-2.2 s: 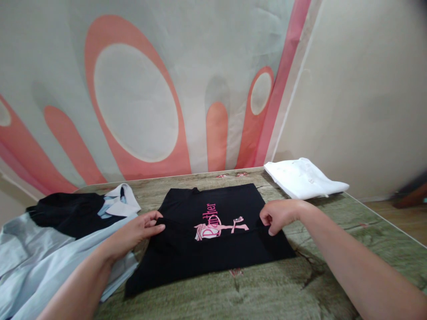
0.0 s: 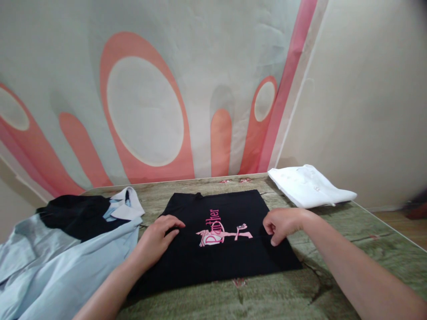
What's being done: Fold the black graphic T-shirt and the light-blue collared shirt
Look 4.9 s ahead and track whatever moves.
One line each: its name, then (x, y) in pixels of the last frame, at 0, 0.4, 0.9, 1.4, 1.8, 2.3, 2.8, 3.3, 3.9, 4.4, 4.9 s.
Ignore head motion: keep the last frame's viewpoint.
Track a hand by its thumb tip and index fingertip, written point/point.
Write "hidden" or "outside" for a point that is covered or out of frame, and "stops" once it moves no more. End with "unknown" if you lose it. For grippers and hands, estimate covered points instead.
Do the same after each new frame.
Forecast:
left hand: (178, 231)/(184, 229) (182, 236)/(185, 234) (182, 234)/(183, 236) (192, 246)/(195, 246) (193, 246)/(195, 245) (202, 270)/(212, 262) (196, 242)/(204, 228) (196, 242)/(201, 224) (207, 212)/(212, 205) (205, 213)/(204, 200) (189, 203)/(183, 188)
right hand: (276, 246)/(274, 238) (277, 246)/(274, 237) (276, 246)/(274, 237) (275, 245)/(274, 238) (278, 234)/(277, 229) (239, 261)/(228, 260) (239, 218)/(232, 216) (246, 206)/(246, 195) (223, 211)/(219, 200) (239, 205)/(240, 193) (254, 198)/(257, 188)

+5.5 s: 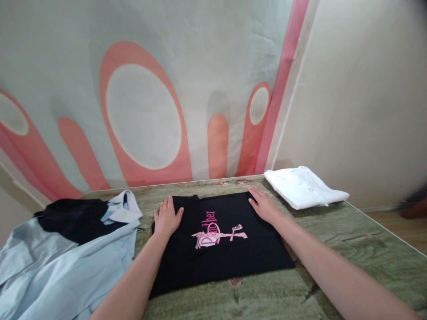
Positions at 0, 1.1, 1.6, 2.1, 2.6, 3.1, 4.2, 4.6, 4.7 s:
left hand: (180, 208)/(170, 198) (170, 207)/(164, 202) (172, 205)/(171, 203) (178, 200)/(178, 200) (175, 195)/(175, 194) (176, 199)/(176, 196) (173, 200)/(173, 196) (166, 225)/(169, 222) (167, 225)/(173, 220)
right hand: (252, 199)/(248, 190) (252, 199)/(246, 190) (257, 198)/(252, 194) (255, 198)/(251, 192) (256, 198)/(250, 194) (254, 197)/(250, 194) (255, 197)/(253, 195) (264, 212)/(260, 210) (264, 213)/(260, 212)

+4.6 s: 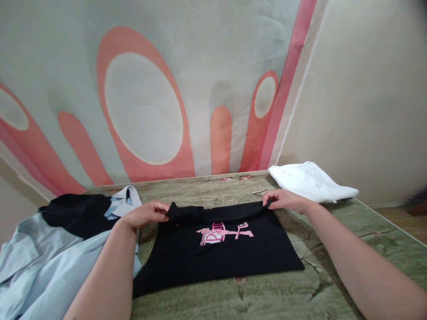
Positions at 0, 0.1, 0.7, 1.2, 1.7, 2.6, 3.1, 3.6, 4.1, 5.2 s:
right hand: (268, 208)/(265, 206) (269, 209)/(264, 208) (265, 196)/(262, 193) (271, 207)/(265, 206) (270, 207)/(266, 206) (261, 202)/(260, 202) stops

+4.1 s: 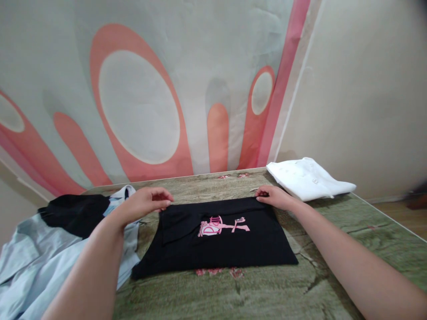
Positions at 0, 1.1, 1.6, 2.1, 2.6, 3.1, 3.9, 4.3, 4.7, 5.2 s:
left hand: (170, 207)/(171, 205) (176, 244)/(178, 246) (201, 227)/(201, 224) (198, 228)/(202, 226) (204, 230)/(205, 219) (195, 219)/(198, 219) (194, 220)/(197, 220) (197, 226)/(202, 218) (199, 227)/(196, 210) (201, 234)/(198, 216)
right hand: (258, 200)/(258, 199) (259, 200)/(258, 199) (257, 198)/(255, 195) (242, 211)/(239, 211) (250, 214)/(246, 211) (266, 208)/(259, 209) (262, 205)/(258, 208) (246, 204)/(242, 204) (247, 204)/(243, 203) (243, 207)/(244, 207)

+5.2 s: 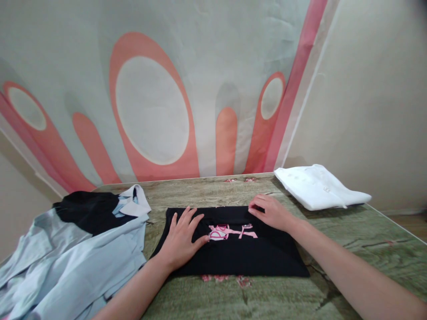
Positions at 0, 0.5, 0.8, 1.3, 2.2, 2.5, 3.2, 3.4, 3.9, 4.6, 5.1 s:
left hand: (207, 236)/(205, 218) (203, 233)/(204, 231) (199, 231)/(201, 227) (162, 248)/(163, 247) (154, 260)/(152, 263) (154, 264)/(151, 267) (157, 260)/(153, 260) (160, 261)/(153, 267) (158, 266)/(149, 265) (168, 268)/(171, 255) (195, 311)/(209, 283)
right hand: (251, 211)/(251, 211) (250, 223)/(248, 221) (253, 222)/(249, 221) (270, 224)/(266, 223) (293, 251)/(296, 257) (291, 255)/(294, 260) (291, 247)/(296, 259) (291, 247)/(296, 259) (292, 249)/(297, 259) (288, 261)/(284, 257) outside/(251, 304)

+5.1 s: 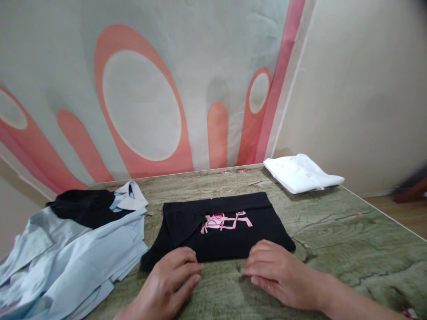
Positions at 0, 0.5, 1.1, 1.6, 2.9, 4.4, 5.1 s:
left hand: (195, 279)/(206, 257) (184, 252)/(186, 229) (181, 254)/(183, 253) (188, 230)/(192, 230) (170, 228)/(175, 227) (170, 226)/(166, 225) (167, 227)/(169, 220)
right hand: (256, 278)/(241, 267) (268, 233)/(258, 227) (268, 234)/(257, 235) (268, 232)/(259, 234) (183, 249)/(180, 237) (193, 220)/(190, 222) (193, 222)/(191, 222)

